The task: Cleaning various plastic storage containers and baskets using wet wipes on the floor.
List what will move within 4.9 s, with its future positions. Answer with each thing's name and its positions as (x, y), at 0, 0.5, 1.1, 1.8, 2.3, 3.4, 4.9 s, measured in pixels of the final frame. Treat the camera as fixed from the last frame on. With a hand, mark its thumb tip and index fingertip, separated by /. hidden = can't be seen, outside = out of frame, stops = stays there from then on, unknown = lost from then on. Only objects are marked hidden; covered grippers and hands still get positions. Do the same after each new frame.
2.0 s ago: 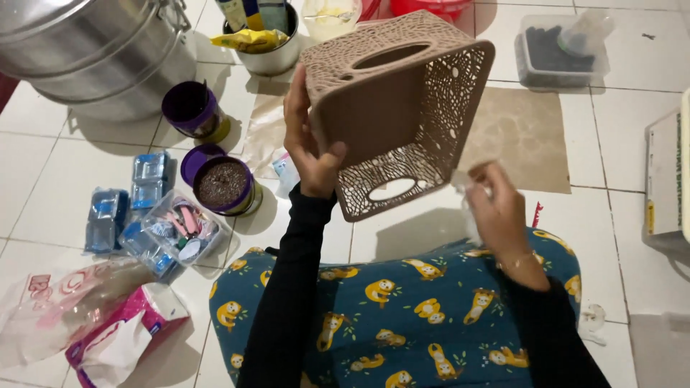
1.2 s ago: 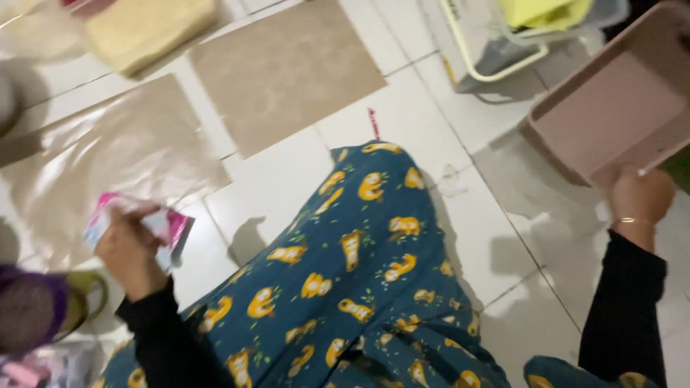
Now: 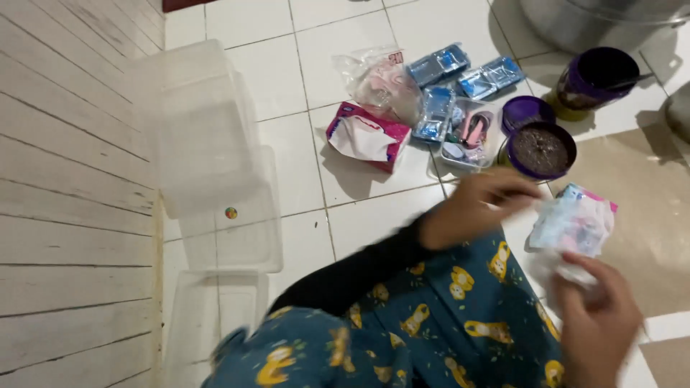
white wet wipe: (566, 272) (306, 162) (323, 171) (444, 53) hidden (556, 325) outside
large clear plastic container: (194, 121) (193, 111) (157, 85) (405, 146) outside outside outside
left hand: (532, 204)/(544, 200) (159, 130)/(127, 136) (114, 105)/(106, 84) (346, 205)/(347, 120) (551, 278)/(578, 204) (603, 330)/(653, 271) (647, 372)/(679, 232)
right hand: (561, 282)/(566, 256) (300, 174)/(291, 157) (330, 171)/(323, 150) (438, 68)/(437, 61) (489, 283)/(479, 278) (595, 338)/(582, 332) outside

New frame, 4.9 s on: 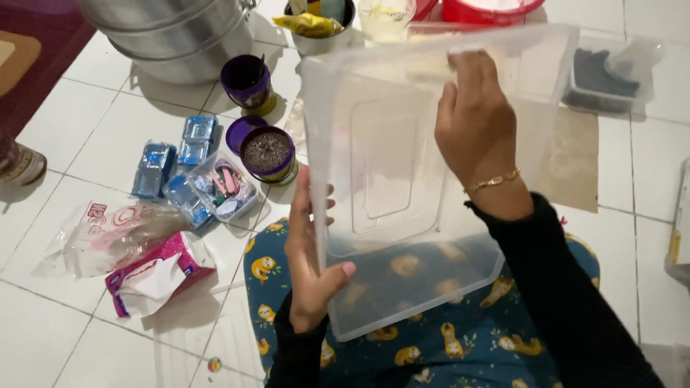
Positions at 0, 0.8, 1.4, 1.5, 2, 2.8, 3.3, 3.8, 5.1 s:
white wet wipe: (461, 56) (449, 139) (459, 142) (441, 149) (432, 168) (415, 209) (402, 231) (364, 110) (413, 162)
large clear plastic container: (426, 172) (475, 74) (486, 77) (485, 81) (456, 82) (459, 83) (419, 144) (431, 182) (460, 110)
left hand: (355, 264)/(300, 168) (387, 161)/(345, 73) (398, 160)/(367, 81) (399, 160)/(371, 81) (378, 164)/(342, 93) (378, 160)/(340, 86) (356, 203)/(320, 142) (357, 230)/(335, 175) (391, 194)/(366, 119)
right hand: (452, 90)/(450, 60) (441, 155)/(436, 151) (472, 149)/(467, 135) (455, 149)/(451, 149) (398, 206)/(390, 203) (421, 199)/(412, 195) (412, 234)/(409, 231) (371, 124)/(368, 119) (428, 158)/(424, 158)

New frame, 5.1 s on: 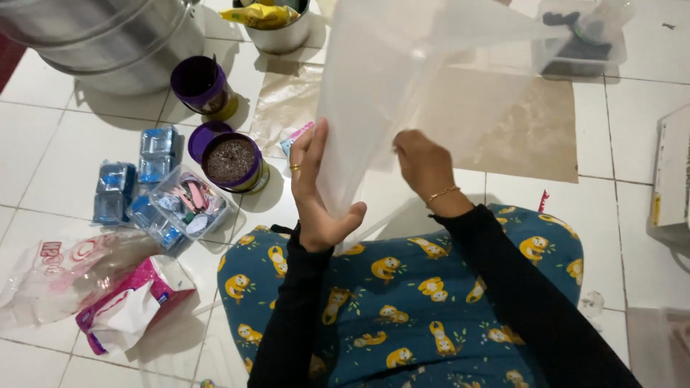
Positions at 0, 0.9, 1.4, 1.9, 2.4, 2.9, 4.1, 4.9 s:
white wet wipe: (388, 154) hidden hidden hidden outside outside outside hidden
large clear plastic container: (426, 102) (388, 92) hidden hidden hidden hidden hidden hidden
large clear plastic container: hidden outside outside outside outside (35, 346) (107, 325) (101, 331)
left hand: (361, 203)/(322, 123) (264, 210)/(205, 161) outside outside outside outside outside outside
right hand: (404, 149)/(400, 148) (413, 122)/(405, 121) unknown

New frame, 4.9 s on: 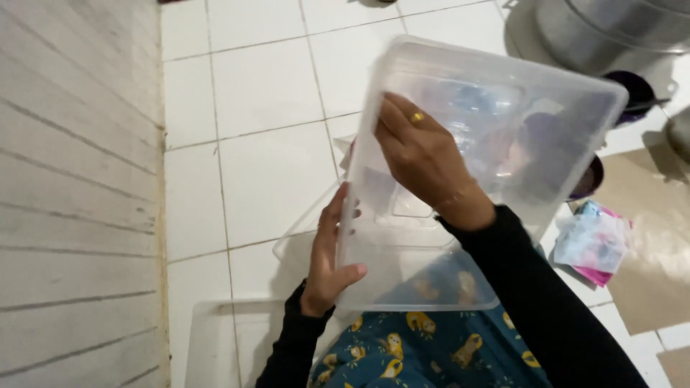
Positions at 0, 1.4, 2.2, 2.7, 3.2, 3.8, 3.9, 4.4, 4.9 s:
white wet wipe: hidden (489, 229) outside outside outside (654, 342) (637, 324) (645, 324) outside
large clear plastic container: (469, 172) (630, 173) outside outside outside outside outside outside outside
left hand: (368, 269)/(339, 186) (499, 286)/(458, 167) (634, 358)/(654, 265) (654, 353)/(673, 274) (644, 355)/(683, 267) (677, 379)/outside (679, 381)/outside outside outside
right hand: (375, 125)/(366, 114) (493, 245)/(486, 234) outside outside outside (653, 360)/(663, 346) (628, 340)/(626, 322) (642, 345)/(639, 331) outside

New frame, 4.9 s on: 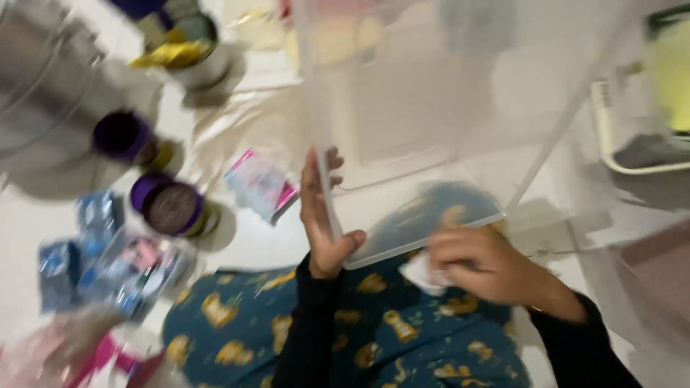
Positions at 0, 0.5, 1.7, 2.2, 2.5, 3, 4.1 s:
white wet wipe: (423, 273) (576, 276) hidden hidden hidden outside outside
large clear plastic container: (519, 181) (519, 181) (576, 268) outside outside outside hidden
large clear plastic container: (442, 119) (582, 152) (591, 257) outside outside outside hidden
left hand: (368, 237)/(311, 149) (506, 154)/(506, 113) (535, 190)/(530, 191) outside outside outside outside
right hand: (446, 261)/(433, 272) (588, 254)/(568, 272) (595, 373)/(602, 361) outside outside outside outside

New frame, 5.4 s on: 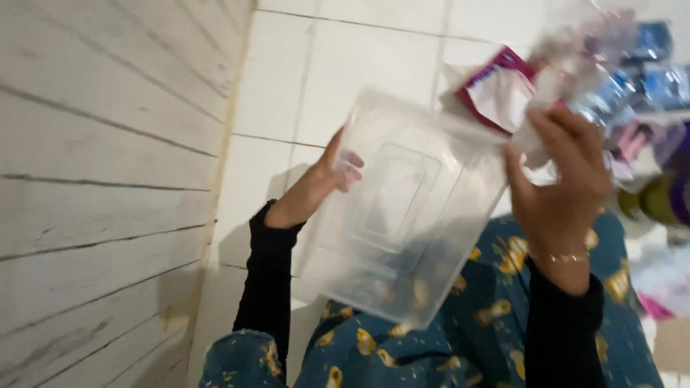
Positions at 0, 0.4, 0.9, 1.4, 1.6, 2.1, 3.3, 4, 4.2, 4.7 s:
white wet wipe: (536, 121) (687, 255) (490, 336) (528, 351) (658, 354) outside (617, 375) outside outside (666, 364)
smaller clear plastic container: (401, 210) (664, 349) outside outside outside outside outside outside outside outside
left hand: (352, 171)/(351, 123) (622, 301)/(675, 234) (649, 343)/outside (664, 363)/outside outside outside outside outside outside outside
right hand: (515, 143)/(527, 120) (685, 265)/(675, 260) (501, 357)/(499, 351) (538, 367)/(528, 366) (642, 375)/(636, 364) outside outside/(613, 384) outside outside (687, 365)/(674, 356)

